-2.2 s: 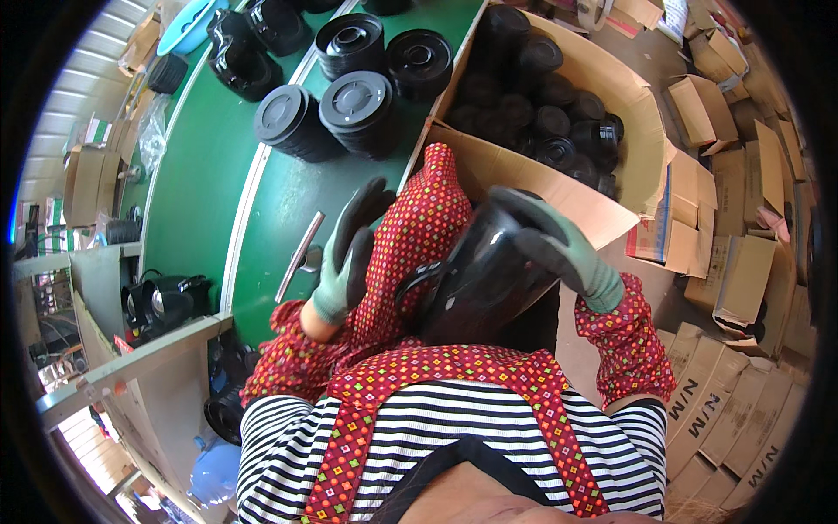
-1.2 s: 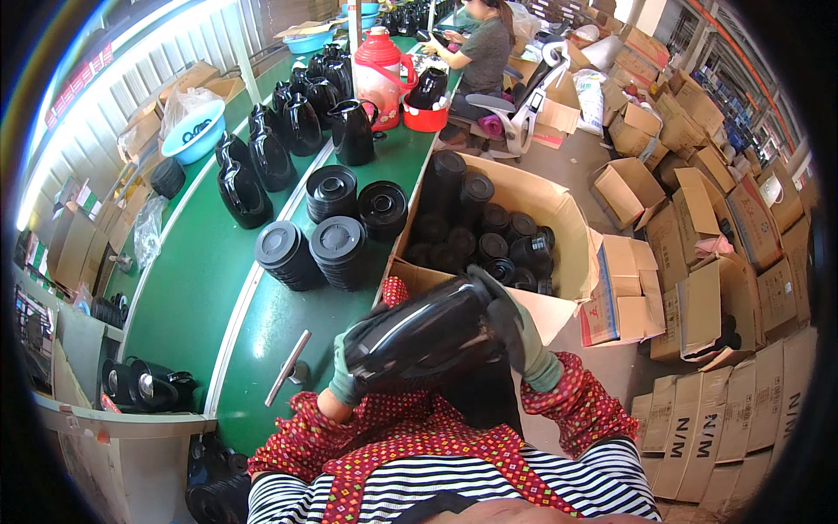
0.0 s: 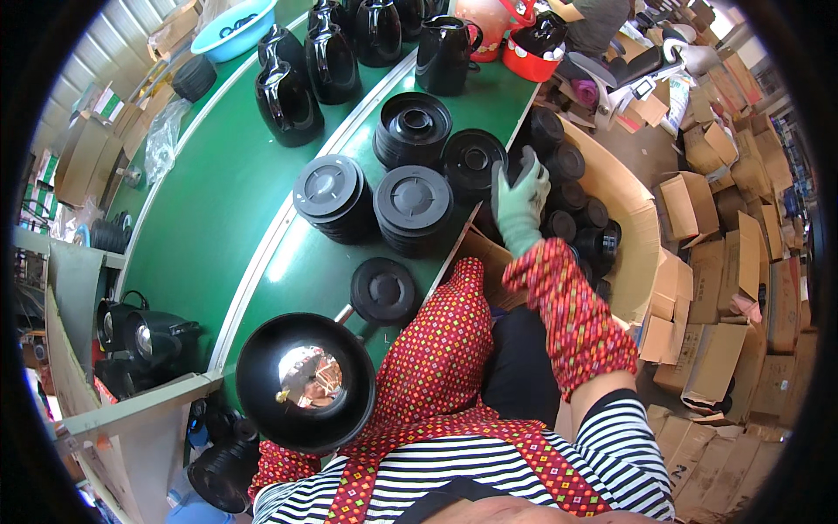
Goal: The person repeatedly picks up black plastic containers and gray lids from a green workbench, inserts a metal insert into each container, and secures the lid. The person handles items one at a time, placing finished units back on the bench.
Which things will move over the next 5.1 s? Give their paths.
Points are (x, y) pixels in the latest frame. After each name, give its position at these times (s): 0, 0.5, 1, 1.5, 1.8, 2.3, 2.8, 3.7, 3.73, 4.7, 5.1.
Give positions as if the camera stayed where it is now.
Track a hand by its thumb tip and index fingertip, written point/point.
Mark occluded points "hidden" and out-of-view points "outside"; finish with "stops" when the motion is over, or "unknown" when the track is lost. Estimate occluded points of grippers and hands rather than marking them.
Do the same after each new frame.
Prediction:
glossy black thermos jug: (306, 383) (287, 368) (450, 311) (445, 378) (462, 399) (477, 399) (496, 408) (484, 413) (484, 410) (478, 398) (488, 412)
round dark gray screw lid: (474, 159) (492, 186) (514, 393) (570, 368) (547, 395) (563, 392) (570, 402) (580, 436) (577, 435) (524, 395) hidden
left hand: (285, 348)/(317, 322) (325, 324)/(354, 299) (441, 311)/(460, 285) (432, 356)/(452, 328) (419, 378)/(440, 352) (431, 389)/(440, 353) (437, 396)/(425, 346) (411, 364)/(433, 337) (428, 372)/(446, 341) (440, 363)/(458, 310) (443, 449)/(496, 394)
right hand: (489, 170)/(522, 154) (525, 175)/(525, 163) (536, 369)/(510, 336) (589, 384)/(579, 312) (542, 420)/(544, 330) (553, 411)/(555, 336) (573, 398)/(547, 333) (554, 451)/(566, 367) (533, 463)/(556, 389) (494, 396)/(521, 336) (515, 404)/(528, 350)

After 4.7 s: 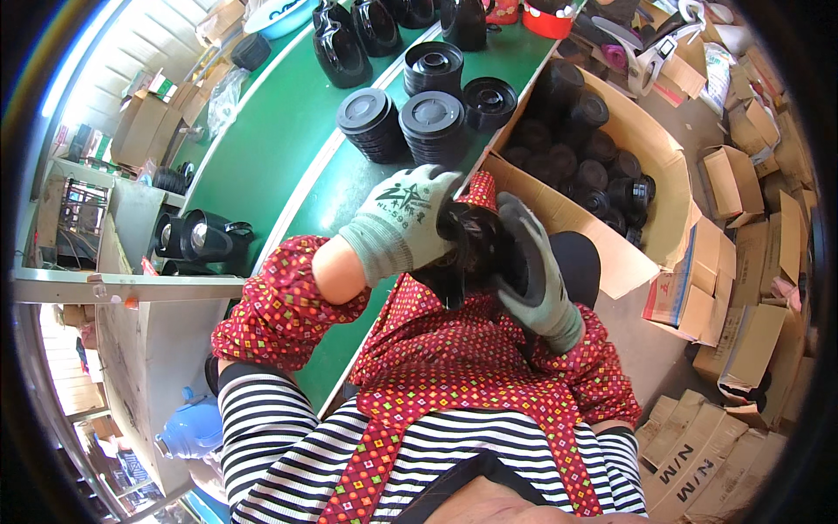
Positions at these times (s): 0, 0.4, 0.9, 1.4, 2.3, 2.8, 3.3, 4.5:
glossy black thermos jug: (469, 249) (473, 251) (498, 259) (513, 257) (515, 296) (549, 252) stops
metal T-handle wrench: (364, 234) (364, 234) (364, 234) (364, 234) (346, 233) (511, 222) (524, 235) (519, 272)
round dark gray screw lid: (520, 259) hidden hidden hidden (523, 254) (551, 233) stops
left hand: (443, 233)/(460, 184) (437, 311)/(479, 230) (470, 308)/(494, 265) (483, 306)/(512, 263) (333, 261)/(332, 227) (502, 224)/(537, 164) (596, 297)/(617, 257) (504, 250)/(526, 215)
right hand: (497, 274)/(517, 206) (519, 287)/(523, 216) (511, 317)/(501, 261) (522, 305)/(521, 259) (540, 279)/(532, 248) (535, 204)/(522, 167) (530, 234)/(509, 224) (548, 278)/(547, 221)

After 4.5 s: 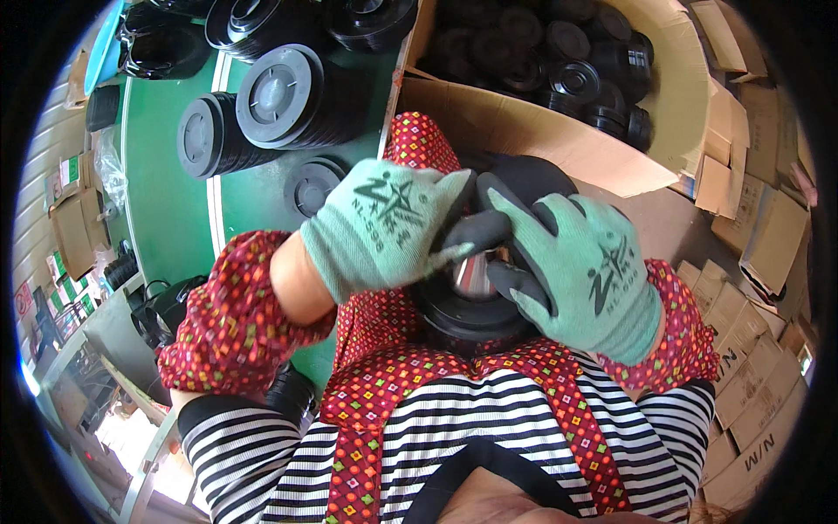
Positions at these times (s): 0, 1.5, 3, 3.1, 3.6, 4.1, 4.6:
glossy black thermos jug: (474, 321) (232, 221) (174, 78) stops
glossy black thermos jug: (170, 310) (170, 310) (175, 272) (176, 273) (348, 302) (359, 308) (303, 266)
metal T-handle wrench: (477, 249) (296, 267) stops
round dark gray screw lid: (469, 301) (285, 228) hidden hidden hidden hidden hidden
round dark gray screw lid: (279, 94) (279, 94) (279, 94) (279, 94) (279, 94) (279, 94) (306, 58)
left hand: (444, 247)/(466, 176) (223, 293)/(231, 270) (202, 289)/(187, 293) (208, 296)/(192, 299) (318, 340)/(281, 336) (339, 288)/(308, 236) (299, 319)/(299, 271)
right hand: (509, 279)/(494, 198) (335, 162)/(327, 154) (317, 242)/(292, 210) (303, 249)/(274, 210) (418, 274)/(391, 226) (420, 276)/(386, 270) (302, 101)/(281, 40)

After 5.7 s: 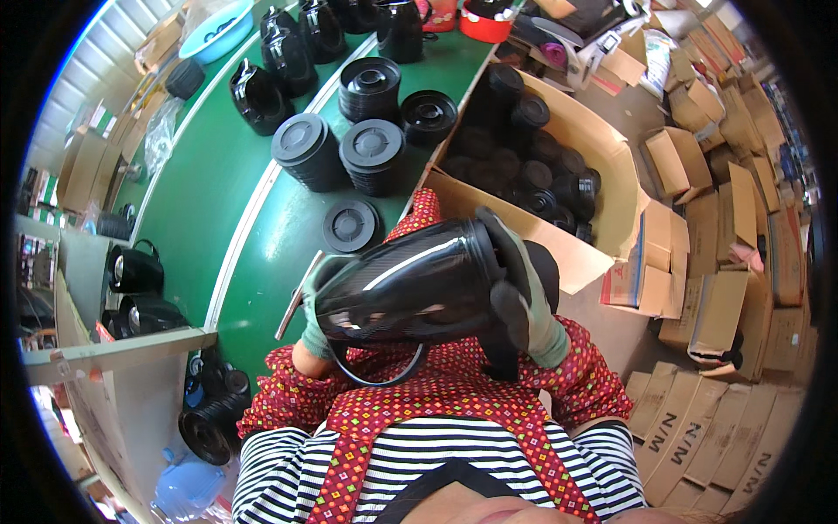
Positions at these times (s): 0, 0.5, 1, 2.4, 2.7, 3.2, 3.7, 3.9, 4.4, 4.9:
glossy black thermos jug: (403, 286) (406, 276) (412, 283) (421, 297) (419, 298) (410, 278) (425, 302) (437, 313) (439, 302) (477, 289)
round dark gray screw lid: (487, 269) (498, 274) (506, 293) (523, 322) (503, 315) (478, 282) hidden hidden hidden (514, 249)
left hand: (382, 308)/(359, 268) (358, 278)/(345, 242) (374, 302)/(363, 255) (368, 263)/(378, 253) (430, 289)/(438, 265) (368, 249)/(366, 223) (389, 360)/(422, 277) (398, 357)/(431, 305) (420, 354)/(443, 315) (380, 337)/(393, 291)
right hand: (496, 285)/(480, 220) (497, 285)/(502, 198) (501, 275)/(508, 202) (505, 330)/(502, 227) (469, 356)/(467, 287) (481, 264)/(486, 230) (469, 334)/(436, 288) (472, 362)/(439, 310) (455, 350)/(437, 301) (506, 221)/(496, 224)

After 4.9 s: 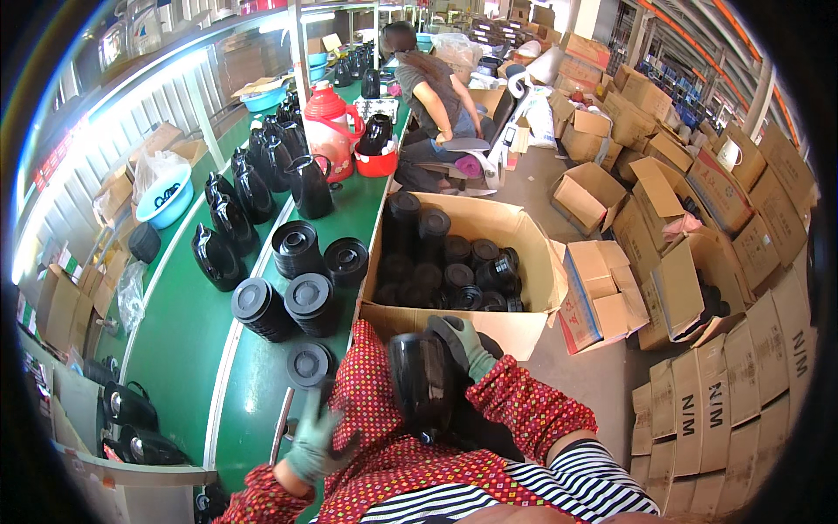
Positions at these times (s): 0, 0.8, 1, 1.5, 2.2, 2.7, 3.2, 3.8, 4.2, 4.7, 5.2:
glossy black thermos jug: (424, 383) (419, 403) (403, 384) (408, 380) (408, 380) (408, 380) (408, 380) (404, 378) (409, 396) (365, 358) (197, 314)
metal T-handle wrench: (284, 422) (312, 352) (350, 316) (370, 330) (400, 349) (391, 335) (395, 348) (363, 325) (299, 432) (286, 439) (286, 439)
round dark gray screw lid: (443, 341) (408, 375) (393, 364) (398, 367) (404, 371) (404, 371) (404, 371) (399, 357) (399, 359) (360, 289) hidden
left hand: (355, 441)/(351, 400) (305, 390)/(296, 362) (331, 359)/(325, 328) (404, 345)/(425, 314) (372, 367)/(387, 378) (388, 359)/(375, 311) (370, 377)/(388, 347) (345, 349)/(340, 341) (295, 449)/(288, 449) (350, 446)/(321, 395) (191, 333)/(197, 335)
right hand: (428, 322)/(423, 327) (420, 373)/(423, 369) (416, 364)/(409, 346) (390, 344)/(378, 338) (391, 356)/(383, 348) (375, 353)/(376, 347) (408, 347)/(404, 325) (423, 360)/(404, 321) (413, 397)/(406, 350) (397, 291)/(370, 300) (336, 397)/(325, 368)

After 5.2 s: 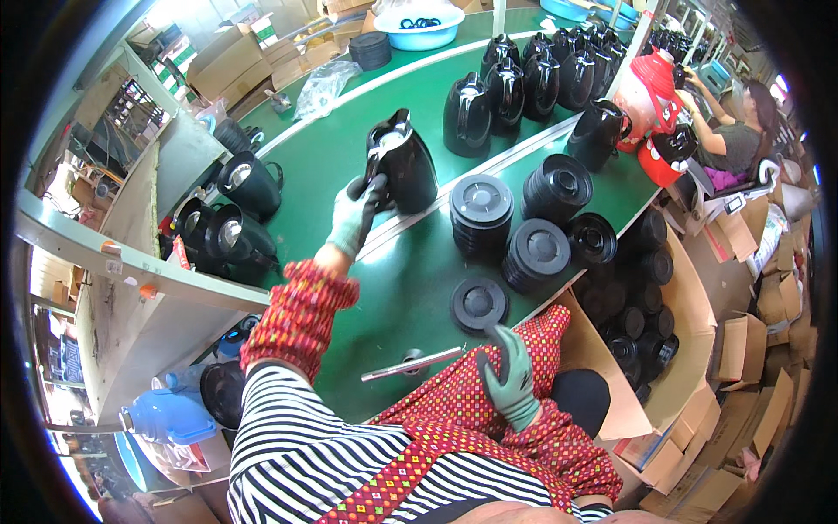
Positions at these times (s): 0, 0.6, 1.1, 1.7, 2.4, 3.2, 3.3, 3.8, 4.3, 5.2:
glossy black thermos jug: (402, 164) (428, 135) stops
glossy black thermos jug: (249, 183) (252, 184) (303, 182) (476, 370) (418, 379) (425, 362) (441, 366) (506, 393) (532, 399) (543, 410)
round dark gray screw lid: (479, 304) (479, 304) (479, 304) (479, 304) (478, 302) (495, 364) (513, 370) (560, 397) (577, 408) (575, 410)
left hand: (380, 177)/(383, 181) (306, 161)/(255, 162) (312, 201)/(296, 184) (384, 336)/(374, 290) (415, 368)/(435, 343) (424, 358)/(445, 351) (439, 367)/(461, 358) (455, 354)/(468, 332) (492, 380)/(497, 330) (501, 383)/(515, 330)
right hand: (478, 360)/(495, 328) (485, 358)/(489, 330) (472, 329)/(489, 284) (521, 386)/(504, 349) (468, 339)/(466, 298) (488, 394)/(514, 321) (501, 409)/(530, 333) (583, 366)/(559, 340) (614, 384)/(566, 353) (616, 412)/(596, 365)

